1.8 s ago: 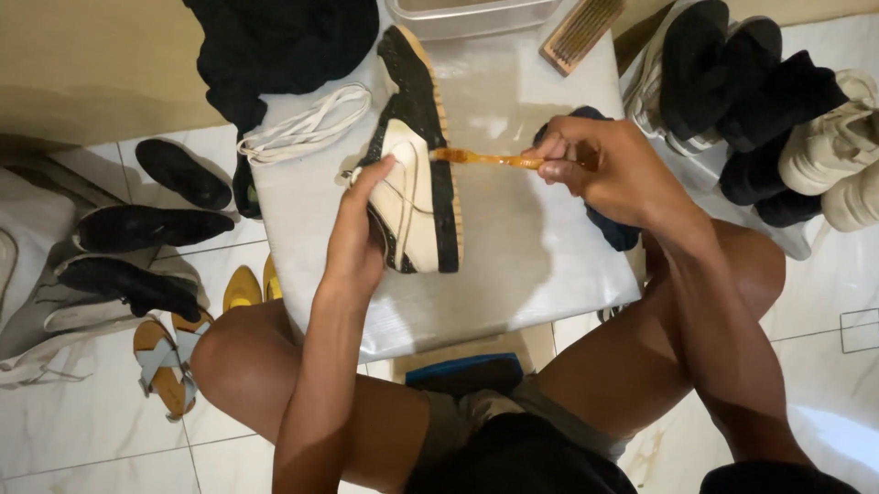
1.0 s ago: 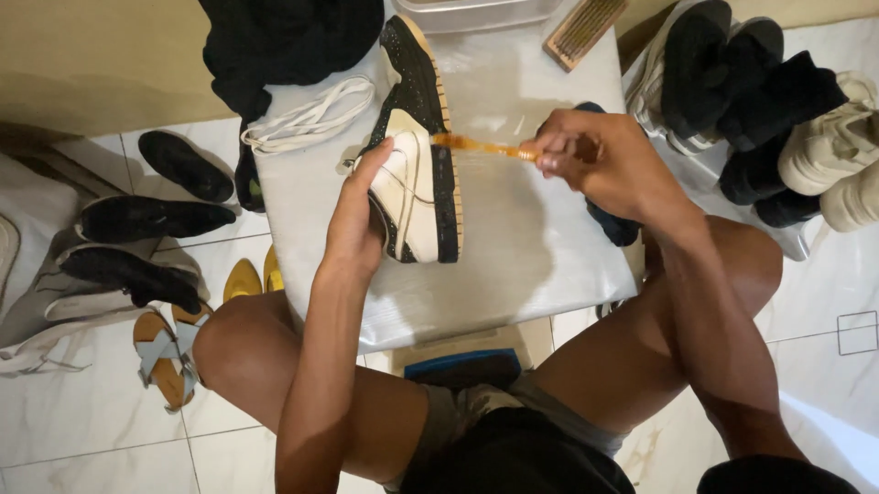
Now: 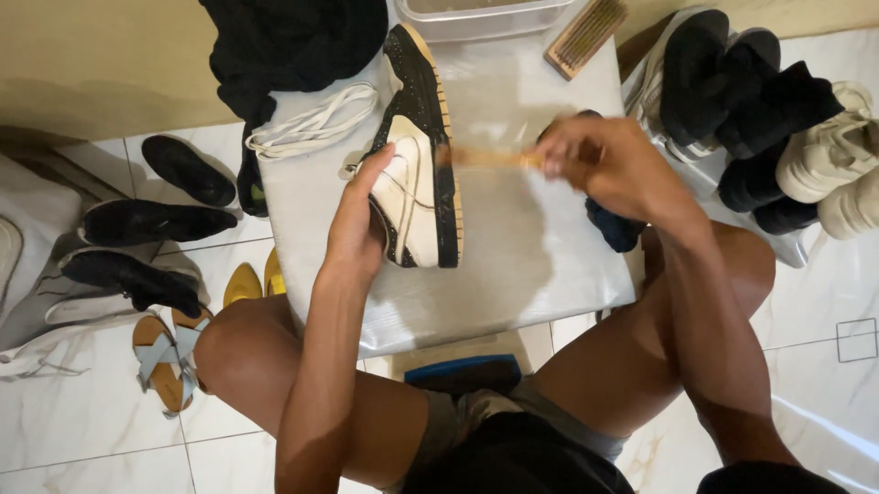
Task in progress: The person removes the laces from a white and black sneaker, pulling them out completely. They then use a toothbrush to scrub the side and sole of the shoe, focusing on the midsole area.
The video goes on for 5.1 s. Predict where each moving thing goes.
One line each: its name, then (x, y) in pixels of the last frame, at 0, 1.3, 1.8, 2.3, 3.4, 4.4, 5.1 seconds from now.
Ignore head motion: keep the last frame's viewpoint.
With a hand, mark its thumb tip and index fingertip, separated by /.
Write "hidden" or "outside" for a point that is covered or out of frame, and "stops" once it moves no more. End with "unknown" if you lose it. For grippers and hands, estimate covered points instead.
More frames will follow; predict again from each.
orange toothbrush: (500, 159) (492, 195) (492, 156) (493, 159) (489, 144) (494, 201) (492, 140)
left hand: (391, 142)/(401, 151) (392, 146)/(402, 152) (392, 142)/(398, 156) (393, 138)/(398, 154) (371, 125)/(381, 158) (377, 135)/(390, 159) (378, 135)/(397, 155)
right hand: (547, 168)/(538, 162) (533, 192)/(525, 189) (531, 163)/(527, 154) (534, 162)/(525, 163) (535, 157)/(529, 158) (537, 196)/(533, 193) (538, 154)/(528, 149)

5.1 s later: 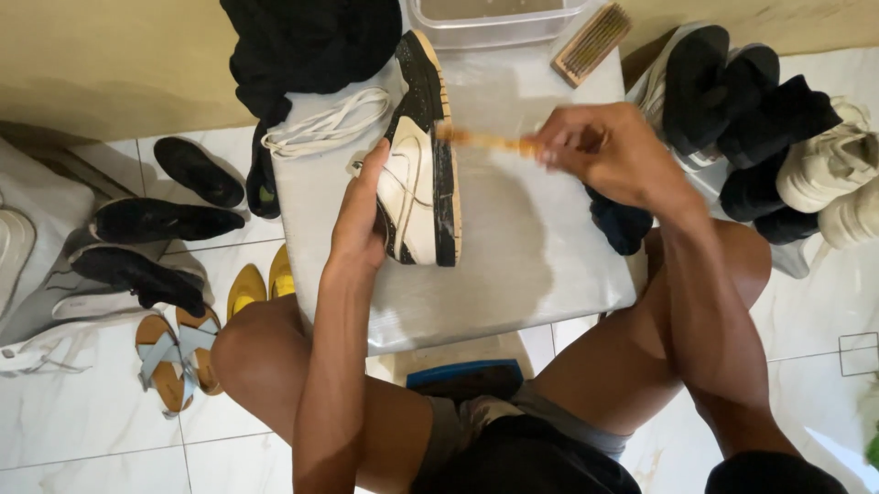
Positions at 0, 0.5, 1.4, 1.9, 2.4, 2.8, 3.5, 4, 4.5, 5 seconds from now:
orange toothbrush: (499, 143) (499, 142) (500, 171) (501, 150) (499, 218) (496, 161) (480, 197) (481, 198) (484, 147) (479, 147)
right hand: (543, 157)/(533, 151) (546, 158)/(533, 150) (558, 171)/(539, 174) (556, 159)/(539, 152) (538, 207)/(526, 211) (539, 182)/(527, 170) (525, 201)/(513, 191) (528, 201)/(513, 194) (529, 168)/(513, 155) (525, 168)/(511, 153)

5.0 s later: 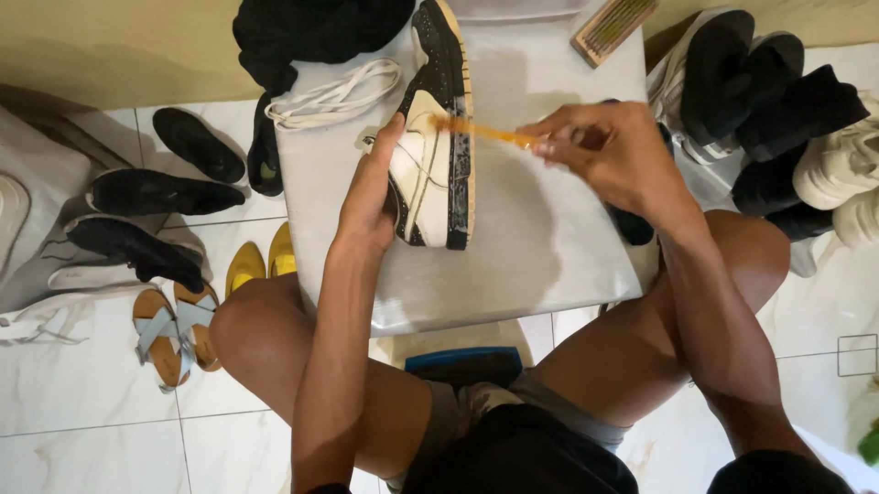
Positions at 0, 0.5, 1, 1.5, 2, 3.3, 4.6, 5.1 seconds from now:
orange toothbrush: (494, 133) (492, 160) (481, 191) (503, 165) (518, 87) (510, 158) (505, 176) (509, 193)
right hand: (541, 156)/(527, 140) (533, 173)/(525, 163) (525, 192)/(513, 183) (551, 173)/(535, 154) (560, 111)/(549, 93) (553, 159)/(538, 141) (553, 171)/(535, 165) (556, 186)/(532, 182)

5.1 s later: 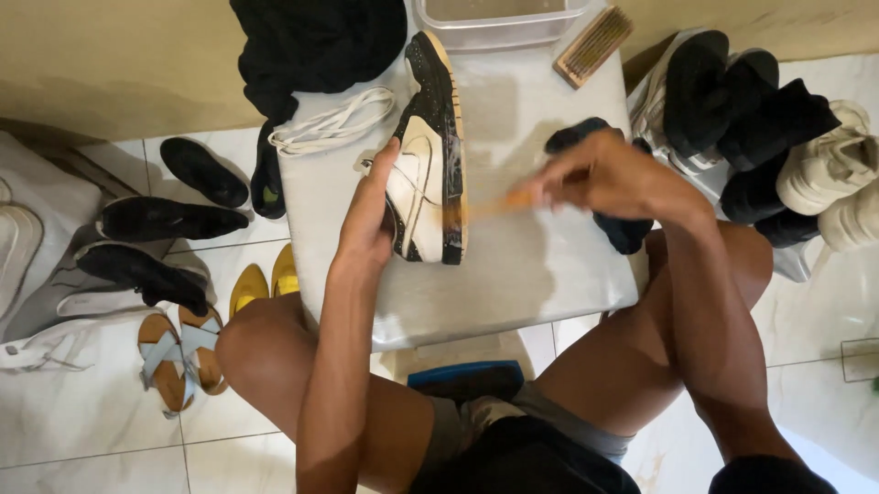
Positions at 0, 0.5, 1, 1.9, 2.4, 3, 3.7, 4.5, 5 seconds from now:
orange toothbrush: (500, 204) (503, 145) (497, 221) (500, 211) (501, 189) (501, 190) (499, 192) (505, 111) (499, 127)
left hand: (395, 133)/(411, 156) (396, 135)/(413, 158) (396, 135)/(411, 160) (397, 135)/(407, 160) (399, 132)/(408, 158) (398, 132)/(402, 157) (399, 129)/(394, 163) (394, 149)/(408, 155) (393, 149)/(411, 155)
right hand: (545, 196)/(522, 193) (546, 161)/(535, 148) (537, 216)/(518, 206) (534, 208)/(522, 200) (545, 188)/(528, 177) (553, 190)/(538, 181) (541, 191)/(524, 182) (541, 129)/(533, 103) (542, 133)/(525, 113)

